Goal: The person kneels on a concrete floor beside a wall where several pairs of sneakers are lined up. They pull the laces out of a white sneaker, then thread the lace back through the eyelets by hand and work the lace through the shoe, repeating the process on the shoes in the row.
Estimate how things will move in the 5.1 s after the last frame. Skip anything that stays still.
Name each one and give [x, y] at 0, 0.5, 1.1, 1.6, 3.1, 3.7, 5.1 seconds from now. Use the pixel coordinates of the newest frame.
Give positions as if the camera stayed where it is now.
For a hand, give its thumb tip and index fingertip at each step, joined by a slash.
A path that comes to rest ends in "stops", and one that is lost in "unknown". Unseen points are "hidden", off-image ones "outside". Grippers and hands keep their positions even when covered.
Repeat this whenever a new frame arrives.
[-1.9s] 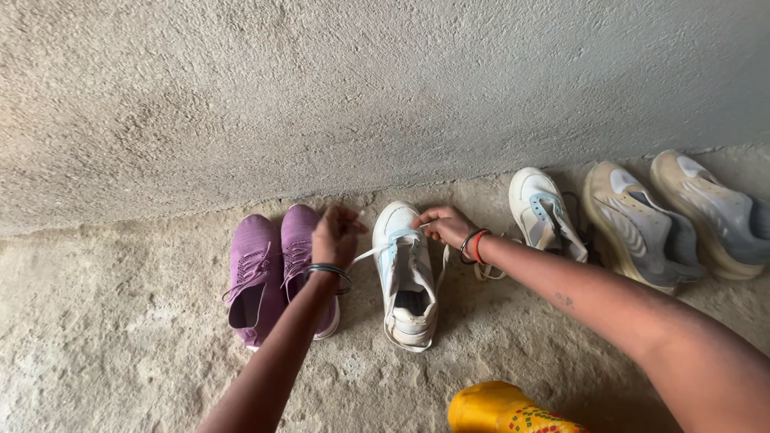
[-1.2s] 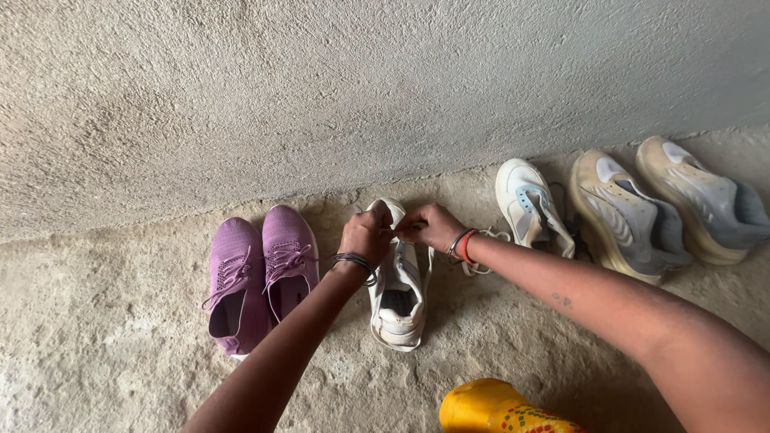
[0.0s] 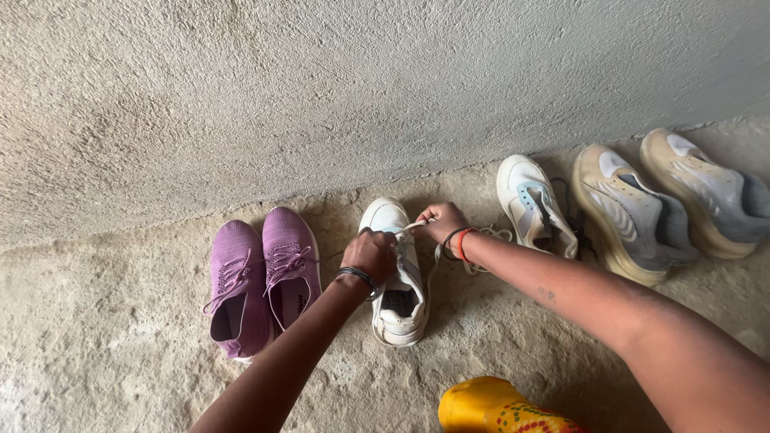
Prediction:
flat white shoelace: [410, 229] [410, 227] [442, 229] [465, 190] [342, 246] [386, 246] [403, 250]
left hand: [390, 246]/[390, 249] [388, 235]/[391, 230] [348, 231]/[363, 224] [342, 234]/[354, 226] [289, 178]/[295, 183] [386, 240]/[386, 239] [402, 252]/[396, 250]
right hand: [412, 231]/[420, 227] [398, 218]/[397, 208] [468, 93]/[454, 82] outside [400, 276]/[392, 269] [413, 261]/[400, 256] [422, 265]/[414, 252]

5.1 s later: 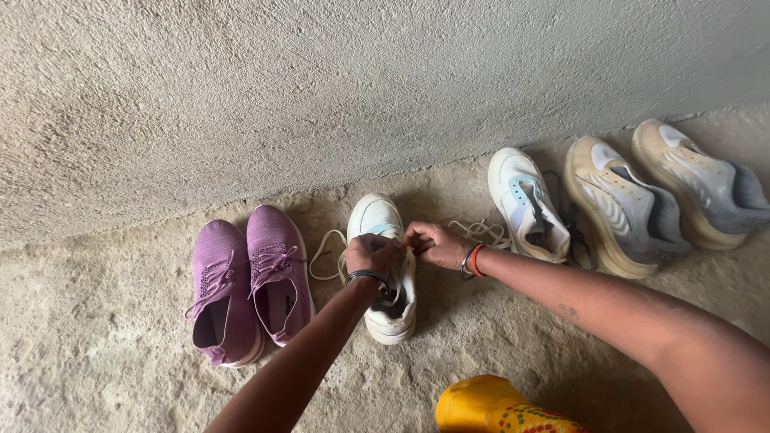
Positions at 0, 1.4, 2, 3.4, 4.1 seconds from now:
flat white shoelace: [395, 244] [400, 246] [423, 197] [517, 180] [412, 240]
left hand: [394, 247]/[387, 245] [392, 248]/[386, 244] [397, 250]/[390, 231] [365, 240]/[344, 238] [380, 265]/[358, 247]
right hand: [414, 259]/[405, 246] [406, 245]/[405, 242] [471, 132]/[466, 133] [769, 3]/outside [400, 191]/[398, 182]

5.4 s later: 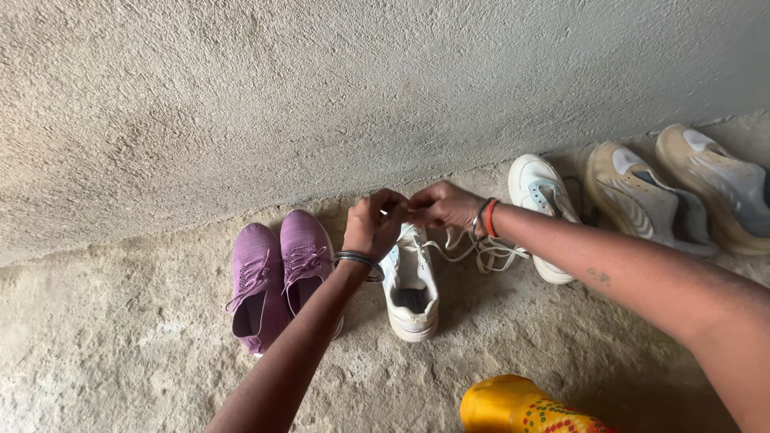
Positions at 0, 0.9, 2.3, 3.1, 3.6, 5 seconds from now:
flat white shoelace: [421, 241] [428, 236] [427, 242] [426, 242] [416, 243] [367, 261]
left hand: [402, 204]/[403, 201] [409, 211]/[403, 203] [411, 248]/[412, 234] [406, 241]/[407, 235] [405, 245]/[401, 236] [298, 286]/[294, 283]
right hand: [410, 221]/[406, 220] [415, 222]/[410, 212] [429, 242]/[429, 242] [426, 245]/[427, 242] [415, 252]/[413, 237] [435, 246]/[418, 240]

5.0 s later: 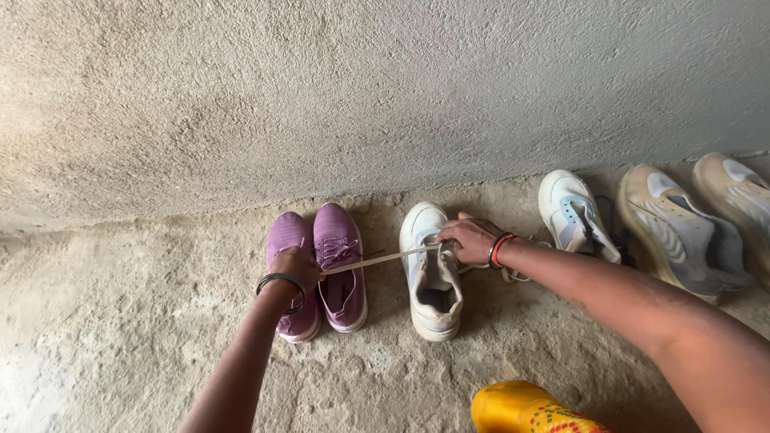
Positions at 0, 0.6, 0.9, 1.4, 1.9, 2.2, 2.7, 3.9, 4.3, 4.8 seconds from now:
flat white shoelace: [391, 256] [406, 246] [409, 243] [407, 252] [398, 256] [420, 254] [438, 254] [418, 258] [414, 251] [420, 249]
left hand: [323, 273]/[319, 270] [359, 248]/[369, 249] [362, 234]/[366, 232] [346, 229]/[355, 238] [326, 235]/[327, 241] [355, 243]/[355, 252] [443, 299]/[435, 319] [433, 269]/[406, 257] [425, 261]/[412, 250] [424, 254]/[411, 253]
right hand: [459, 247]/[443, 241] [440, 233]/[439, 233] [445, 240]/[447, 239] [436, 247]/[436, 245] [437, 249]/[431, 246] [445, 238]/[435, 237] [448, 237]/[443, 236] [426, 242]/[401, 246] [418, 243]/[403, 239] [435, 246]/[435, 245]

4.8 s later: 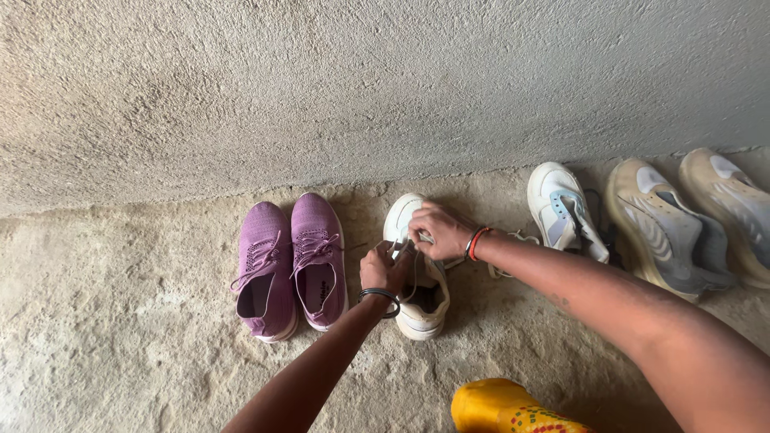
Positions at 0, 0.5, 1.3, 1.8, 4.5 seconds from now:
left hand: [410, 251]/[396, 250] [405, 252]/[395, 247] [401, 251]/[389, 245] [404, 249]/[400, 242] [406, 268]/[387, 255]
right hand: [421, 242]/[422, 241] [414, 247]/[415, 248] [412, 248]/[412, 251] [419, 257]/[427, 263] unknown

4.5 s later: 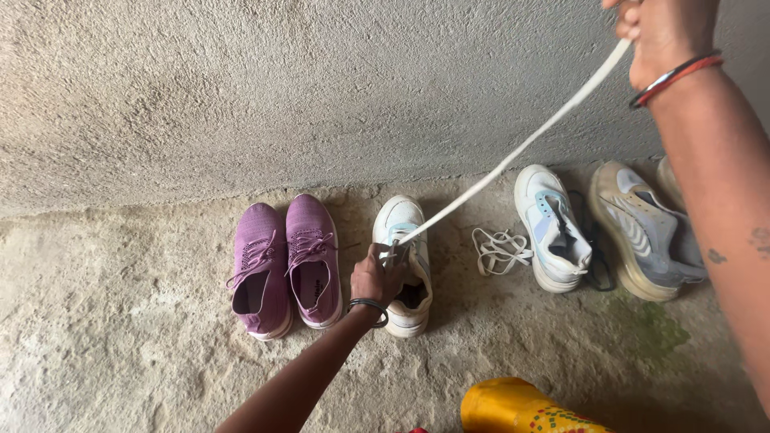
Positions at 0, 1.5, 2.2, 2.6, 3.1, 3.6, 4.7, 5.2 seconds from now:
flat white shoelace: hidden [390, 260] [410, 246] [411, 243] [417, 246] [417, 246] [421, 238] [424, 234]
left hand: [402, 266]/[383, 254] [347, 217]/[357, 226] [409, 251]/[398, 248] [409, 253]/[401, 250] [415, 257]/[403, 255] [419, 258]/[404, 253] [420, 246]/[411, 242] [446, 265]/[435, 234]

